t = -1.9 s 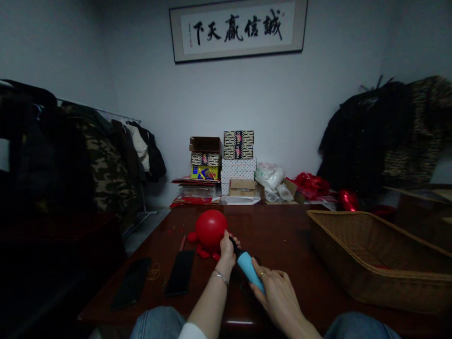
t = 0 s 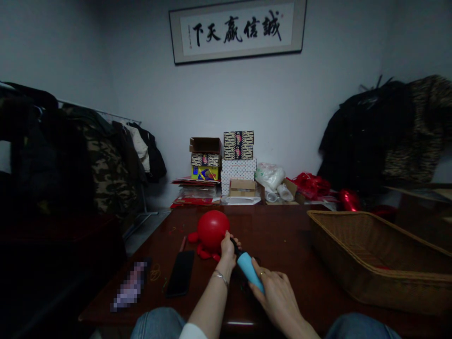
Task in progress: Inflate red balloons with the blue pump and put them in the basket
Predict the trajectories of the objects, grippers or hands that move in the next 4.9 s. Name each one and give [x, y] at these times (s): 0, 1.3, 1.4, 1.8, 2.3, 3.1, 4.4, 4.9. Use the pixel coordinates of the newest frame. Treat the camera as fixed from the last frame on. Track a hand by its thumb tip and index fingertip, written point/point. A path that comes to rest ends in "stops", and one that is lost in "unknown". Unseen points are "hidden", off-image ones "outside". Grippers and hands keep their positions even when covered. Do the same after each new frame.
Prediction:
blue hand pump: [248, 267] [261, 285] [258, 281] [248, 267] [250, 270] [262, 286] [262, 287] [267, 290]
right hand: [256, 283]/[252, 261] [272, 305]/[264, 278] [268, 298]/[260, 272] [255, 278]/[251, 258] [259, 289]/[253, 265] [273, 307]/[266, 279] [274, 311]/[266, 281] [279, 317]/[271, 285]

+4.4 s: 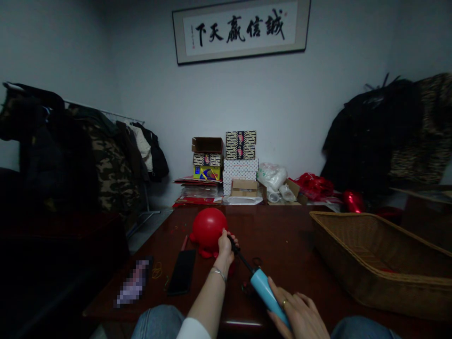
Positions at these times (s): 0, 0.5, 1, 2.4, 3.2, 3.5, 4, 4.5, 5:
blue hand pump: [263, 287] [268, 290] [251, 268] [268, 289] [254, 272] [250, 266] [251, 268] [260, 280] [268, 289]
right hand: [275, 311]/[266, 281] [280, 317]/[272, 285] [259, 282]/[254, 263] [281, 318]/[273, 285] [262, 288]/[257, 266] [258, 280]/[253, 261] [258, 284]/[255, 263] [270, 302]/[263, 275] [281, 318]/[274, 286]

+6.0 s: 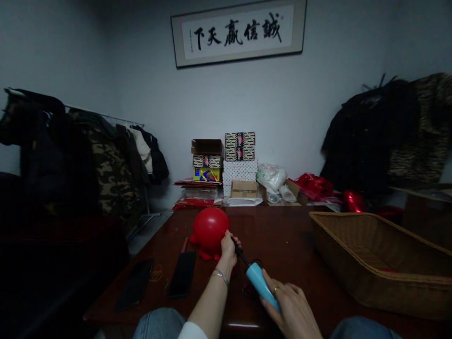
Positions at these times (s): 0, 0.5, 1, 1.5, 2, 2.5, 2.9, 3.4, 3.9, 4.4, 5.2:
inflated red balloon: [210, 228] [214, 228] [212, 229] [209, 227] [211, 227] [210, 228] [214, 229] [213, 229] [210, 228] [210, 228] [212, 217]
blue hand pump: [258, 280] [251, 269] [251, 271] [263, 289] [263, 290] [259, 284] [251, 274] [251, 273] [261, 287] [258, 283] [253, 277]
right hand: [267, 298]/[261, 273] [259, 285]/[254, 264] [258, 288]/[255, 264] [275, 316]/[267, 285] [275, 316]/[266, 285] [268, 306]/[261, 279] [260, 288]/[255, 267] [259, 290]/[256, 268] [271, 311]/[264, 281] unknown

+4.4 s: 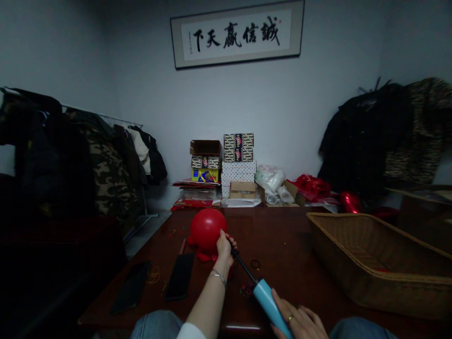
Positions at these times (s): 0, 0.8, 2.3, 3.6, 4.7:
inflated red balloon: [208, 229] [211, 218] [211, 218] [203, 220] [214, 221]
blue hand pump: [256, 284] [251, 278] [257, 280] [262, 292] [246, 269]

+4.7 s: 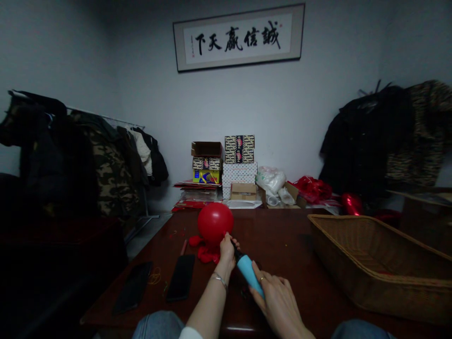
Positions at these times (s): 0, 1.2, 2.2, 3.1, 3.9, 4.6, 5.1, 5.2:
blue hand pump: [248, 270] [251, 273] [260, 290] [246, 271] [263, 289] [248, 269] stops
right hand: [257, 286]/[253, 264] [259, 288]/[254, 266] [273, 315]/[264, 286] [256, 284]/[250, 263] [276, 314]/[266, 285] [258, 283]/[252, 261] [256, 284]/[251, 263] [259, 289]/[254, 266]

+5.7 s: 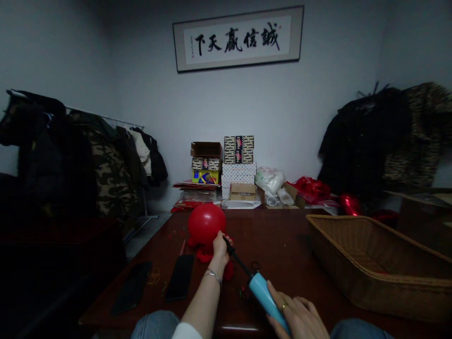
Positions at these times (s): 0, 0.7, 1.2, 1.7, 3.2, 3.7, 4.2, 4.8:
inflated red balloon: [207, 223] [214, 226] [213, 228] [212, 229] [222, 230] [224, 230] stops
blue hand pump: [261, 289] [246, 269] [245, 272] [252, 278] [358, 230] [294, 254] [293, 263] [292, 262]
right hand: [274, 315]/[264, 286] [255, 283]/[250, 262] [255, 287]/[250, 265] [264, 296]/[256, 271] [356, 228]/[366, 236] [296, 259]/[298, 250] [294, 270]/[294, 259] [291, 274]/[291, 256]

